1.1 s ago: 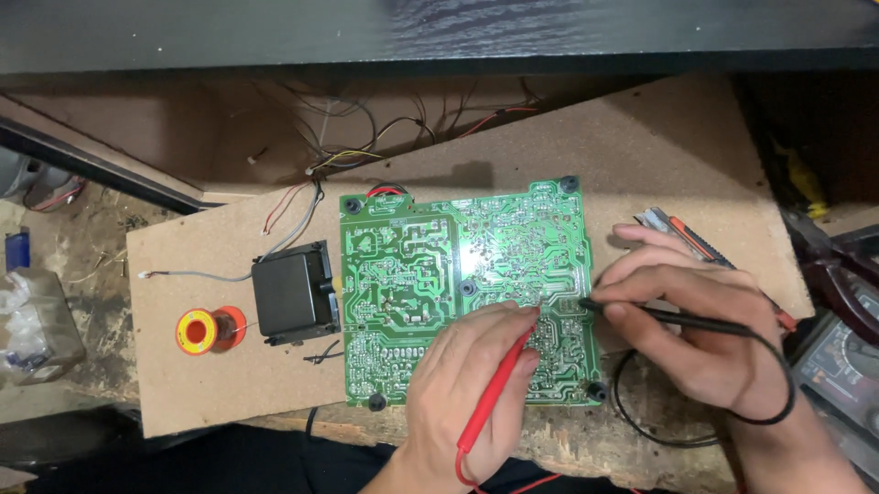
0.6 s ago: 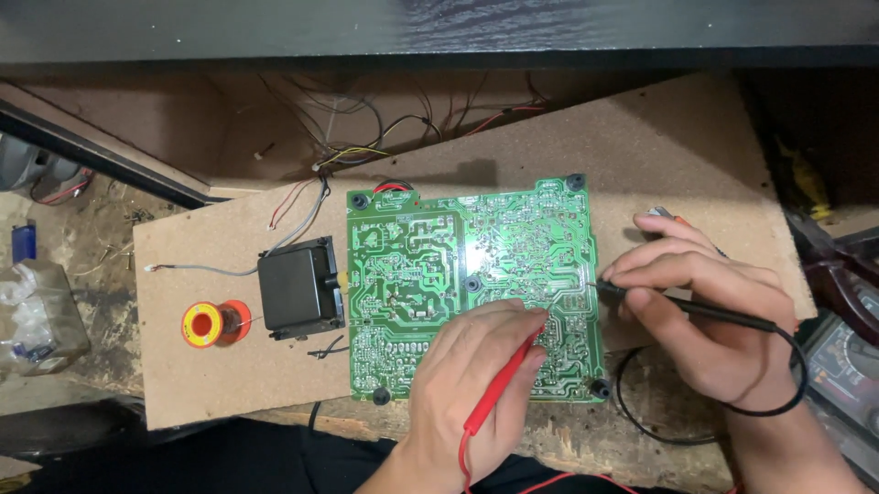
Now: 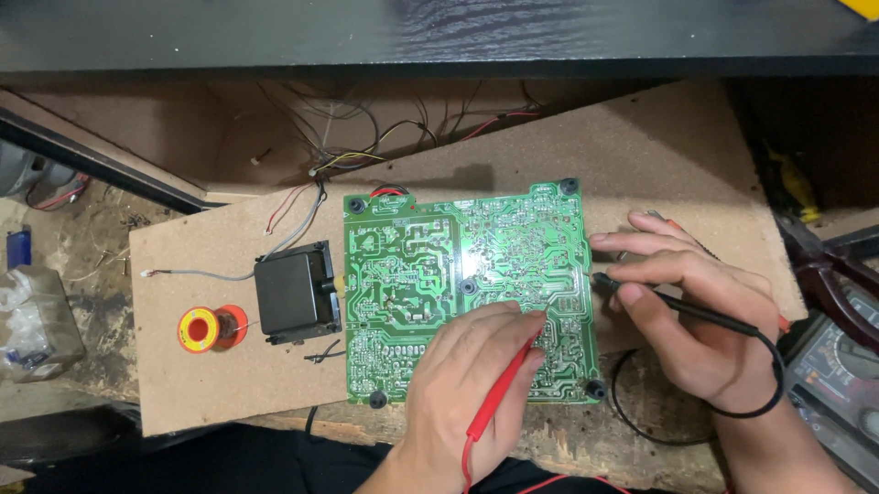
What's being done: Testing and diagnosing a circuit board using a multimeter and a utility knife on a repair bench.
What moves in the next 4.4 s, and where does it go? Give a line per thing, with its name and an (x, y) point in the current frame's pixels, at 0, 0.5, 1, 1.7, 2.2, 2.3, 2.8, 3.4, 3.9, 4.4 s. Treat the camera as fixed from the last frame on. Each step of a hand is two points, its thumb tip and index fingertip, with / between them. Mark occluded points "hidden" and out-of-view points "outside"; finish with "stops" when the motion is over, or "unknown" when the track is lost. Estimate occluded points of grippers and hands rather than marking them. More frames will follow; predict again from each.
black multimeter probe: (676, 305) (667, 304) (667, 300) (663, 301) (663, 304) (661, 306) (662, 306) (658, 309) (635, 297) (613, 300)
right hand: (625, 284)/(614, 282) (616, 283)/(605, 286) (613, 278)/(604, 282) (616, 278)/(607, 283) (614, 283)/(608, 288) (612, 285)/(607, 289) (610, 284)/(607, 292) (610, 288)/(606, 290) (588, 282)/(593, 268) (582, 290)/(573, 275)

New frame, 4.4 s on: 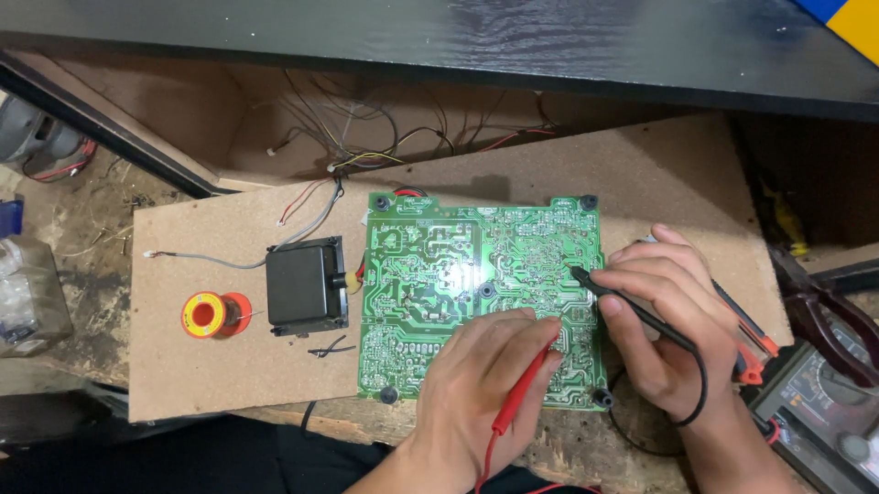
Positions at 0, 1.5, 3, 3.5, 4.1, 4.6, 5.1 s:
red multimeter probe: (521, 388) (522, 388) (524, 389) (522, 390) (520, 387) (548, 407) (705, 447)
black multimeter probe: (633, 309) (619, 313) (616, 310) (613, 306) (618, 303) (662, 327) hidden
left hand: (554, 357)/(554, 327) (554, 357)/(552, 327) (555, 356)/(553, 324) (553, 356)/(550, 326) (554, 353)/(555, 324) (590, 389)/(594, 356) outside
right hand: (605, 297)/(595, 283) (592, 307)/(579, 291) (591, 297)/(577, 290) (582, 298)/(571, 293) (591, 290)/(579, 288) (637, 314)/(625, 314) (778, 469)/(754, 413)

